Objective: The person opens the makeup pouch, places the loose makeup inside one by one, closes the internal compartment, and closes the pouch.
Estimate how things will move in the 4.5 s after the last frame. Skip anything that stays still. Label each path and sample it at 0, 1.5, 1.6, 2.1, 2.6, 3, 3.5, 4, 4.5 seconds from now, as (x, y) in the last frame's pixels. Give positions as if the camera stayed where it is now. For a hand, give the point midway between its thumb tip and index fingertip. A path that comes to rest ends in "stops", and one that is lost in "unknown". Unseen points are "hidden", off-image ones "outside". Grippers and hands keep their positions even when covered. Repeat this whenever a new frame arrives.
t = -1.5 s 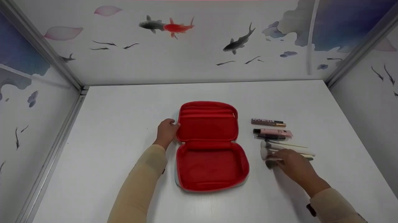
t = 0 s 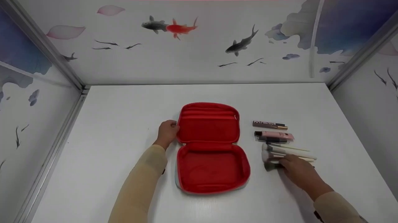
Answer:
dark-bristled makeup brush: (279, 165) (242, 125) (237, 123) (216, 116) (207, 114) (204, 112) (204, 115) (201, 110) (204, 103)
right hand: (283, 167) (243, 129) (237, 126) (218, 118) (211, 116) (208, 114) (207, 117) (204, 112) (207, 106)

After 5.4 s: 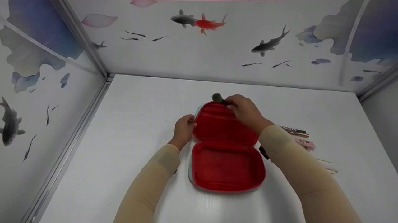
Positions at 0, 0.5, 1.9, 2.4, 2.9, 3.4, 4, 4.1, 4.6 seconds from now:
dark-bristled makeup brush: (226, 103) (227, 98) (221, 105) (225, 112) (225, 114) (224, 116) (223, 117) (223, 117) (221, 123)
right hand: (229, 106) (229, 100) (223, 107) (227, 114) (228, 116) (229, 119) (228, 121) stops

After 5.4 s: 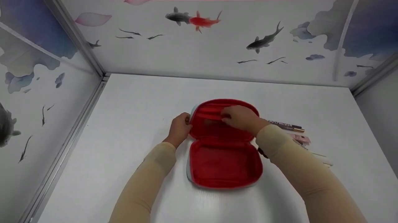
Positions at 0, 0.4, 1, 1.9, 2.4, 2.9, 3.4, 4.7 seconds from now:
large fluffy white makeup brush: hidden hidden hidden (290, 158) (290, 159) (289, 160) (291, 150) (245, 117)
right hand: (224, 120) (245, 122) (274, 139) (298, 161) (295, 162) (293, 163) (293, 154) (244, 120)

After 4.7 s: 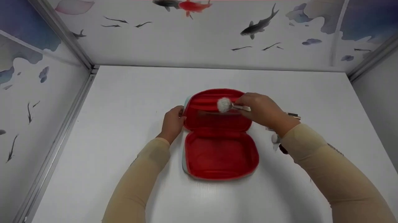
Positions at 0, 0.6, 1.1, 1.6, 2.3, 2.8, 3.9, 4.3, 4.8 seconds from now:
large fluffy white makeup brush: (239, 107) (221, 103) (215, 100) (215, 101) (215, 103) (216, 105) (214, 109) (214, 111) (214, 117)
right hand: (239, 110) (220, 105) (212, 103) (214, 104) (219, 107) (221, 109) (219, 114) (218, 114) (221, 116)

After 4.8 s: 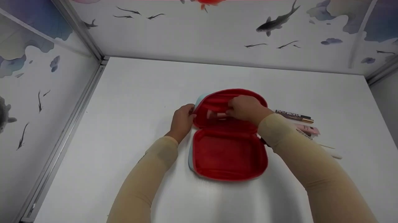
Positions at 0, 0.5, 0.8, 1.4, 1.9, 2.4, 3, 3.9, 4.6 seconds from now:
smaller white makeup brush: hidden hidden hidden hidden (298, 145) (299, 144) (300, 144) (299, 145) (300, 136)
right hand: (232, 115) (229, 119) (228, 121) (237, 111) (262, 116) (284, 132) (302, 146) (305, 148) (303, 140)

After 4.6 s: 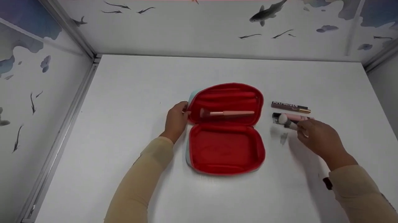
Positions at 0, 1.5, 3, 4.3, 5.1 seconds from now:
smaller white makeup brush: (297, 127) (243, 99) (218, 99) (217, 101) (215, 109)
right hand: (299, 131) (240, 101) (225, 102) (226, 105) (233, 105)

